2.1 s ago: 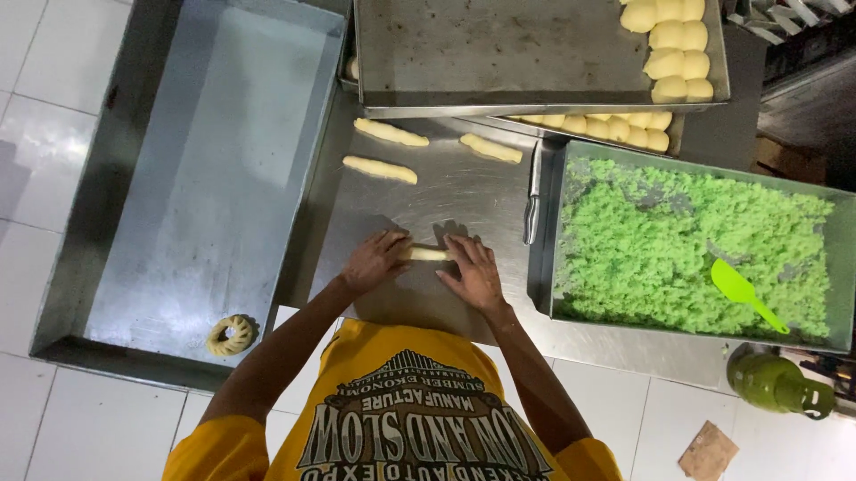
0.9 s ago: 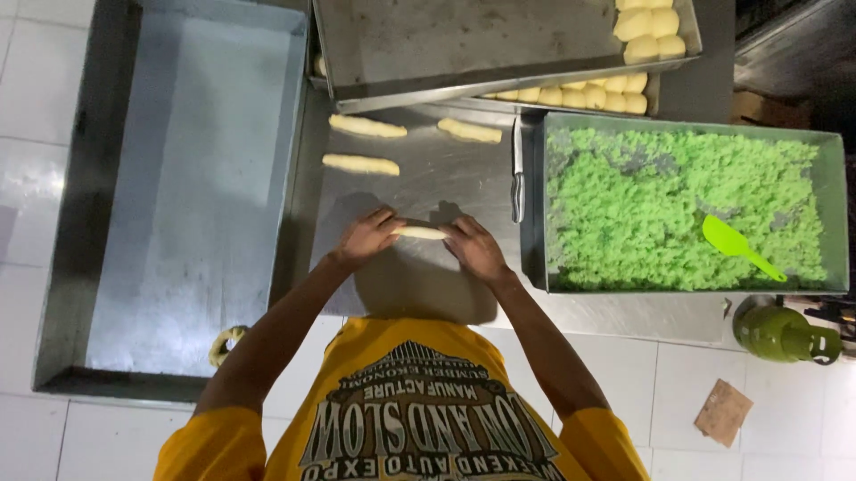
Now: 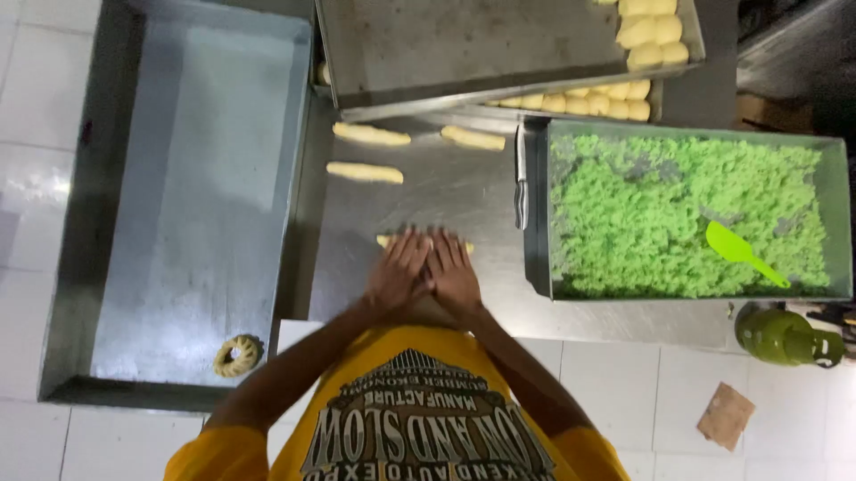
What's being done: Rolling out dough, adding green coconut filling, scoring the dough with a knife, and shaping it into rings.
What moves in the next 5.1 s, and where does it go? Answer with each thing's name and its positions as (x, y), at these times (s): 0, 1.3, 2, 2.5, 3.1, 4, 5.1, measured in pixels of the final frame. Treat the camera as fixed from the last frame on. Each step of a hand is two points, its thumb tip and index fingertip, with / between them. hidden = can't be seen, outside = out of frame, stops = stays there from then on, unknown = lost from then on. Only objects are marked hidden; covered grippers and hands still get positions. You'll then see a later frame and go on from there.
pale yellow dough piece: (424, 244) (425, 233) (424, 233) (422, 233) (423, 232) stops
steel kitchen knife: (520, 176) (520, 176) (520, 176) (523, 192) (521, 225) (425, 246) (422, 249)
left hand: (436, 283)/(425, 239) (380, 235)/(379, 226) (377, 232)/(377, 222) stops
right hand: (429, 267)/(432, 238) (476, 242)/(471, 232) (504, 221)/(512, 198) (503, 224)/(536, 200) (512, 251)/(534, 233) (439, 275)/(437, 243) (448, 280)/(430, 248)

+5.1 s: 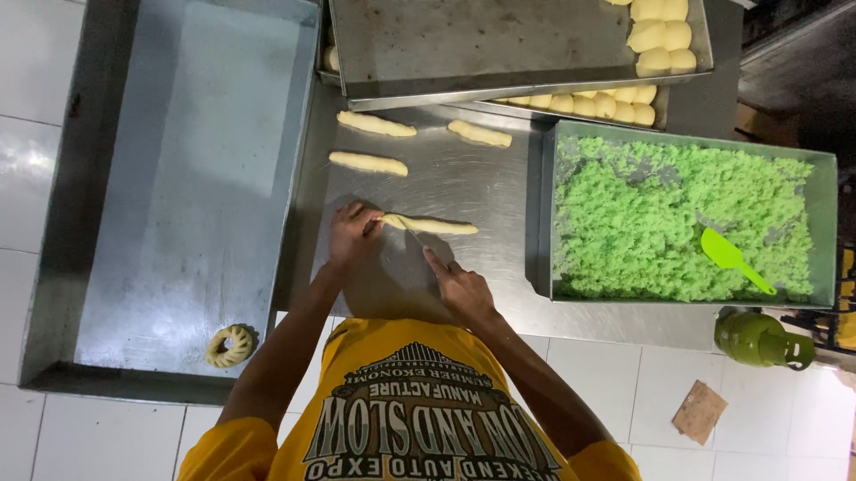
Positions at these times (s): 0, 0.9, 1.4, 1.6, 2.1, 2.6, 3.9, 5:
steel kitchen knife: (424, 249) (439, 254) (439, 252) (443, 253) (446, 254) (451, 255) (475, 263) (483, 263)
right hand: (446, 279)/(430, 247) (463, 286)/(446, 254) (458, 287)/(442, 254) (470, 288)/(449, 255) (471, 291)/(452, 257) (473, 295)/(454, 260) (492, 300)/(475, 267) (500, 303)/(485, 267)

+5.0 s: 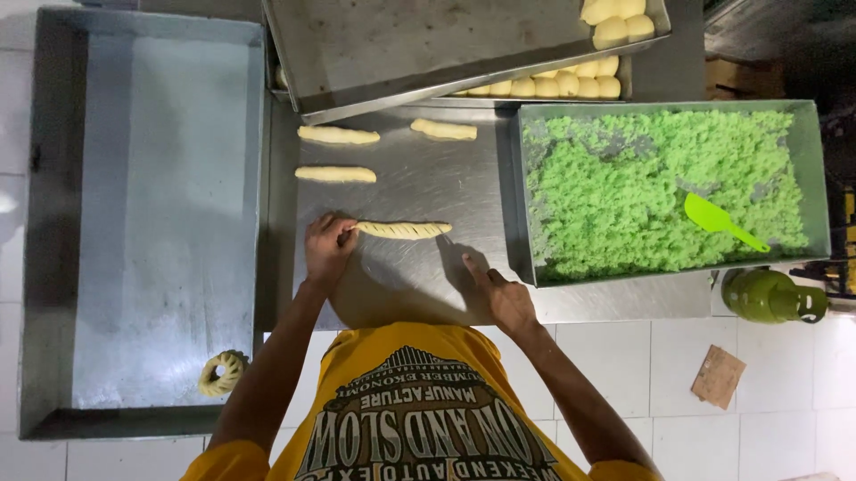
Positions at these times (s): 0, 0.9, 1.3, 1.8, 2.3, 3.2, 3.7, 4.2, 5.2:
pale yellow dough piece: (401, 230) (401, 230) (402, 230) (399, 227) (401, 228) (392, 228) (398, 245) (400, 253) (400, 257)
steel kitchen knife: (461, 254) (466, 256) (487, 233) (494, 179) stops
left hand: (356, 232)/(353, 225) (356, 231)/(352, 224) (357, 231)/(353, 223) (355, 232)/(353, 219) (355, 227)/(353, 223) (364, 227)/(322, 195) (365, 258)/(331, 225) (357, 250)/(353, 251) (329, 247)/(345, 249)
right hand: (491, 290)/(470, 257) (494, 290)/(473, 257) (492, 263)/(489, 238) (479, 228)/(474, 203) (448, 228)/(450, 221) (427, 236)/(457, 201) (435, 256)/(461, 222) (451, 257)/(454, 254) (466, 235)/(457, 237)

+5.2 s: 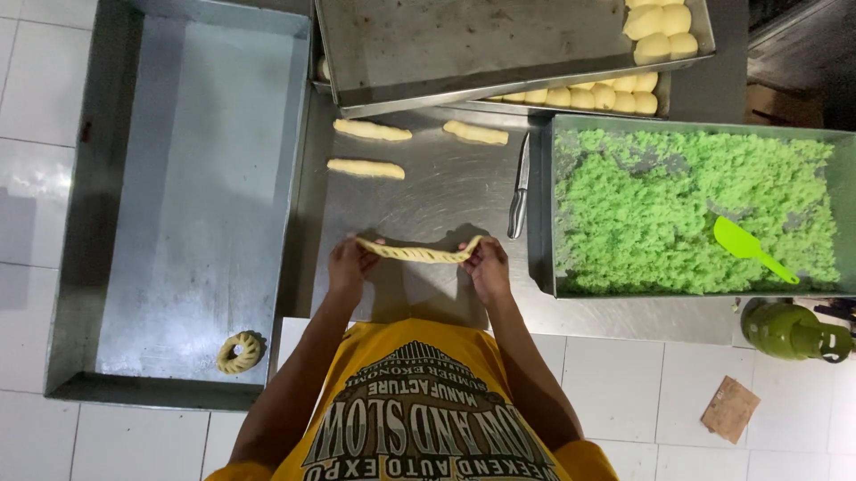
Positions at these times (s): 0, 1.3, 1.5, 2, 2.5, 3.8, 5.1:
pale yellow dough piece: (419, 254) (430, 245) (429, 246) (426, 244) (426, 244) (330, 247) (259, 283)
left hand: (350, 237)/(365, 241) (424, 221)/(423, 231) (425, 225)/(424, 229) (418, 220)/(416, 222) (420, 220)/(420, 226) (309, 230)/(309, 225) (235, 269)/(236, 277)
right hand: (486, 238)/(477, 239) (434, 219)/(430, 217) (434, 220)/(431, 219) (439, 219)/(432, 210) (428, 232)/(427, 211) (338, 224)/(326, 211) (256, 260)/(259, 259)

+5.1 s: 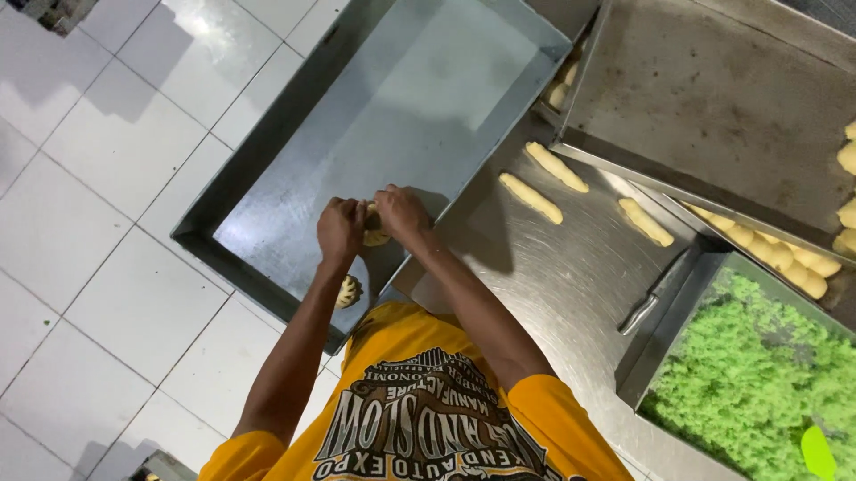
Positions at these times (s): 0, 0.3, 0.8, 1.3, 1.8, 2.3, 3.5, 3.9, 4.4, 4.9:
steel kitchen knife: (654, 294) (654, 294) (654, 294) (654, 294) (654, 294) (654, 294) (654, 294) (654, 294) (654, 294) (641, 278)
pale yellow dough piece: (531, 198) (531, 198) (517, 185) (527, 242) (545, 263) (538, 261) (542, 257) (542, 255) (548, 256) (552, 256)
left hand: (363, 202)/(358, 208) (378, 230)/(364, 196) (429, 216)/(422, 181) (507, 241)/(520, 227) (529, 273)/(541, 235) (530, 300)/(536, 254) (502, 234)/(504, 229) (507, 232)/(511, 224) stops
right hand: (381, 203)/(382, 203) (427, 201)/(425, 186) (526, 210)/(536, 190) (539, 258)/(542, 246) (543, 285)/(568, 264) (512, 286)/(542, 262) (573, 287)/(572, 281) (572, 284)/(578, 277) (581, 292)/(586, 280) (604, 288)/(640, 280)

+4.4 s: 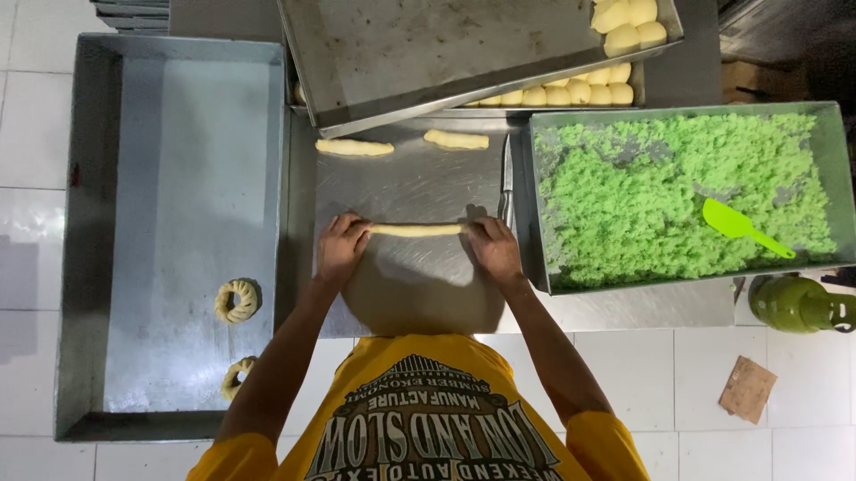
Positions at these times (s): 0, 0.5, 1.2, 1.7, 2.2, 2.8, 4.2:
steel kitchen knife: (506, 187) (509, 191) (475, 281) (406, 250) (398, 251) (406, 252) (425, 254)
pale yellow dough piece: (416, 230) (412, 230) (413, 252) (416, 228) stops
left hand: (369, 234)/(370, 224) (367, 239)/(366, 223) (372, 261)/(368, 247) (371, 232)/(368, 224) stops
right hand: (469, 237)/(466, 224) (495, 217)/(515, 191) (475, 299)/(482, 279) (431, 278)/(415, 248) (426, 284)/(407, 250) (433, 288)/(417, 253) (452, 282)/(433, 251)

